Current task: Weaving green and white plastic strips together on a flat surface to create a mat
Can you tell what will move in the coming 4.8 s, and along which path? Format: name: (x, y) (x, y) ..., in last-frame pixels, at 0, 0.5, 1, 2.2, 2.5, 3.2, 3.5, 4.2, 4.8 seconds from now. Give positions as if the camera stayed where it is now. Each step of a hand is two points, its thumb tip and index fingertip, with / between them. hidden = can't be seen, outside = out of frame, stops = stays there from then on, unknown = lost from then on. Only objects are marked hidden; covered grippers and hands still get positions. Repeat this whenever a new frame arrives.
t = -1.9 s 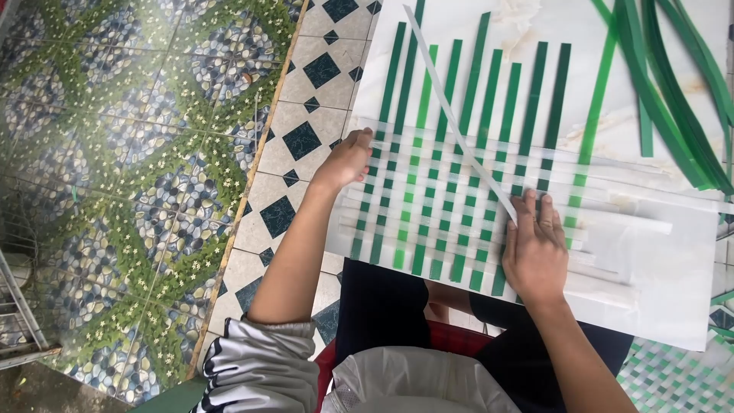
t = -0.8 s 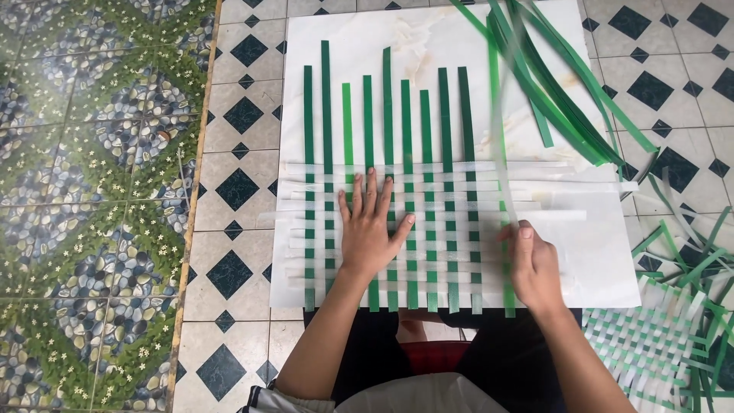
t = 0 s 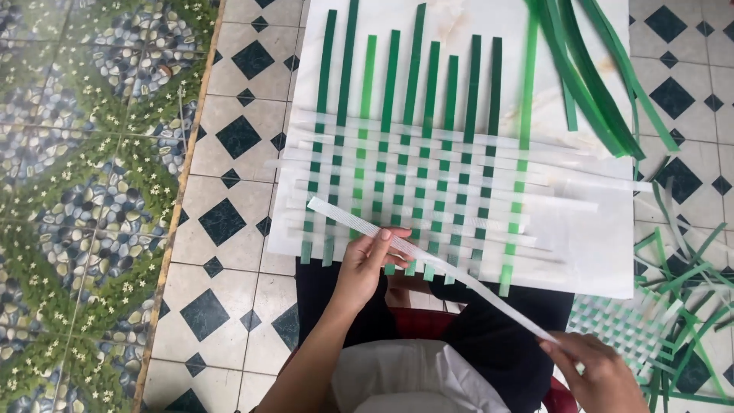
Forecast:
long translucent white plastic strip: (436, 263) (448, 294) (458, 312) (704, 196) (710, 155) (705, 177) (698, 200) (690, 177) (661, 166)
left hand: (387, 232)/(409, 234) (362, 284)/(388, 275) (397, 300)/(419, 288) (497, 169)/(499, 144) (502, 157)/(496, 139) (489, 137)/(501, 124) (495, 123)/(500, 119) (500, 115)/(500, 119) (488, 123)/(485, 124)
right hand: (544, 353)/(545, 334) (441, 393)/(439, 363) (490, 404)/(492, 384) (636, 152)/(651, 168) (596, 132)/(583, 132) (562, 147)/(556, 145) (561, 152)/(556, 141) (518, 156)/(546, 136) (518, 158)/(539, 144)

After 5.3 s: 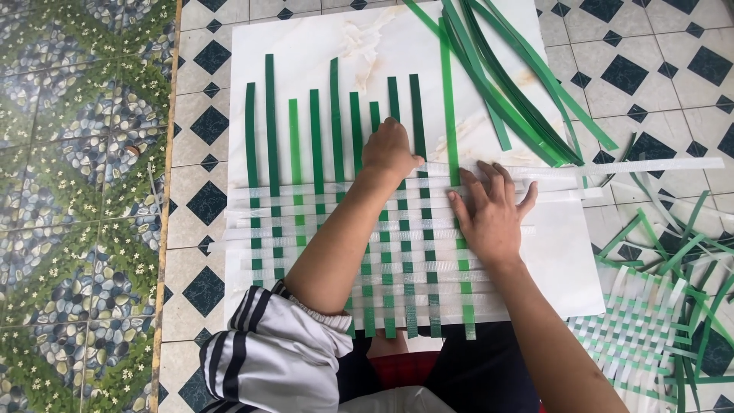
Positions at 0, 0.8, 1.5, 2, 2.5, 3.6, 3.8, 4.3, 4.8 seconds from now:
long translucent white plastic strip: (570, 172) (553, 170) (541, 169) (516, 170) (514, 169) (482, 173) (478, 176) (473, 176) (455, 176)
left hand: (417, 153)/(397, 137) (388, 155)/(390, 152) (390, 172)/(390, 168) (363, 171)/(360, 164) (377, 169)/(351, 141) (350, 183)/(349, 175) (351, 182)/(351, 178) (328, 171)/(339, 177) (329, 178)/(325, 165)

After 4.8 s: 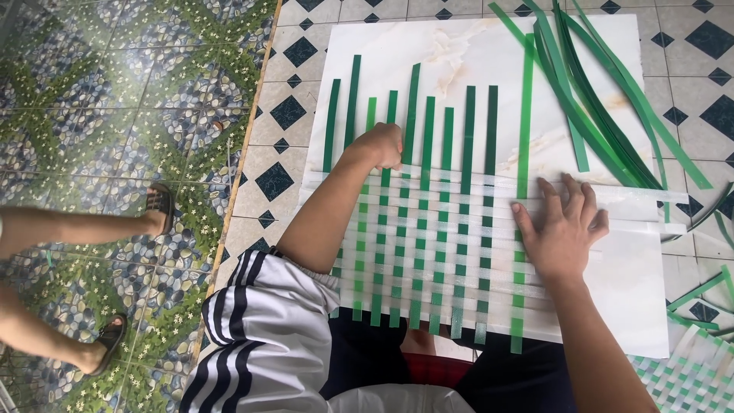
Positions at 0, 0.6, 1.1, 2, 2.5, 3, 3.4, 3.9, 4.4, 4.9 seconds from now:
long translucent white plastic strip: (528, 187) (524, 187) (514, 186) (506, 187) (505, 185) (505, 185) (501, 184) (497, 183) (495, 183) (488, 183)
left hand: (400, 171)/(398, 158) (410, 176)/(380, 144) (415, 181)/(381, 146) (379, 178)/(379, 172) (377, 172)/(375, 170) (375, 168)/(376, 168) (377, 164)/(373, 159) (360, 162)/(354, 149) (377, 172)/(338, 154) (357, 170)/(338, 159)

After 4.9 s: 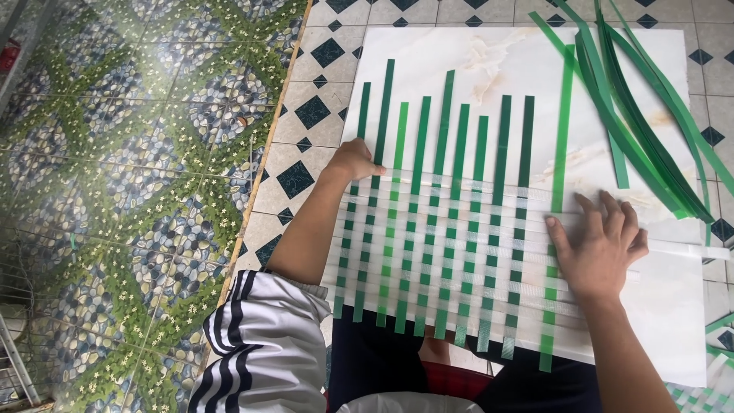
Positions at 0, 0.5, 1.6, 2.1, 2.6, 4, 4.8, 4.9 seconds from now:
long translucent white plastic strip: (523, 194) (518, 191) (513, 190) (515, 190) (513, 190) (493, 187) stops
left hand: (387, 173)/(368, 161) (356, 153)/(368, 156) (366, 169)/(368, 169) (369, 170)/(368, 167) (362, 158)/(365, 154) (333, 150)/(334, 142) (341, 163)/(345, 162) (339, 162)/(344, 161)

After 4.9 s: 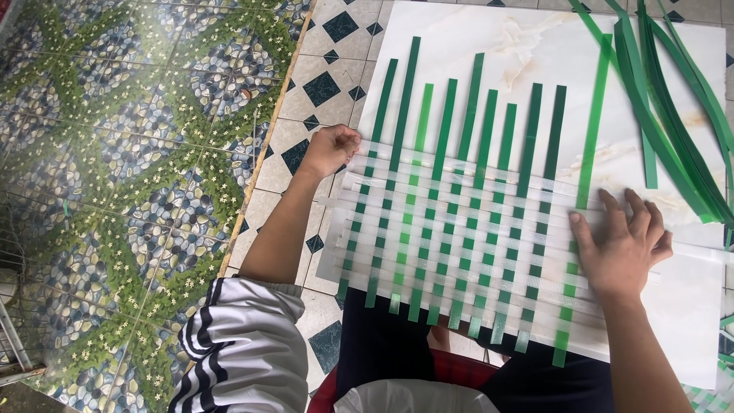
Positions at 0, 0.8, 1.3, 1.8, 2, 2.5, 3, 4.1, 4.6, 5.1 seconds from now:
left hand: (356, 144)/(361, 143) (345, 266)/(375, 173) (344, 275)/(379, 183) (349, 275)/(384, 183) (351, 276)/(385, 183) (350, 276)/(385, 182) (353, 272)/(390, 181) (405, 230)/(390, 175) (455, 197)/(430, 155) (453, 194)/(428, 154)
right hand: (574, 215)/(598, 195) (573, 217)/(599, 196) (572, 215)/(598, 197) (572, 216)/(599, 196) (572, 216)/(597, 197) (479, 261)/(511, 205) (452, 261)/(485, 214) (451, 261)/(482, 216) (483, 239)/(516, 205) (493, 211)/(545, 172)

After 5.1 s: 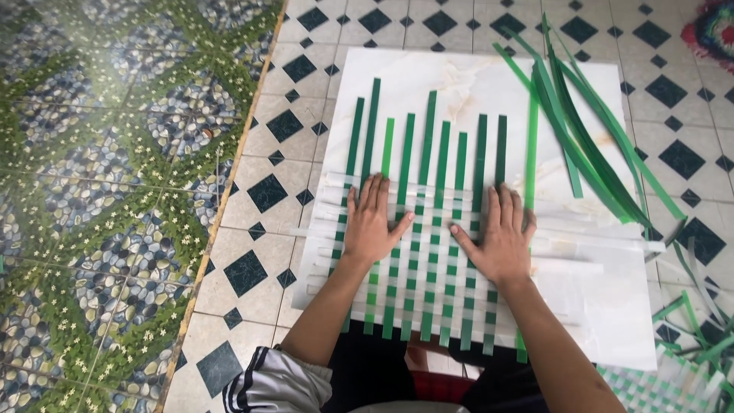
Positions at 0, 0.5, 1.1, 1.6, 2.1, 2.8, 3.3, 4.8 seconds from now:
left hand: (414, 216)/(388, 181) (414, 218)/(391, 182) (410, 216)/(390, 183) (417, 221)/(396, 186) (412, 211)/(392, 186) (415, 216)/(398, 185) (414, 217)/(400, 191) (410, 215)/(399, 198)
right hand: (451, 228)/(490, 191) (453, 225)/(498, 191) (458, 226)/(500, 194) (453, 233)/(486, 197) (456, 232)/(485, 201) (458, 227)/(484, 199) (460, 225)/(486, 200) (463, 225)/(481, 207)

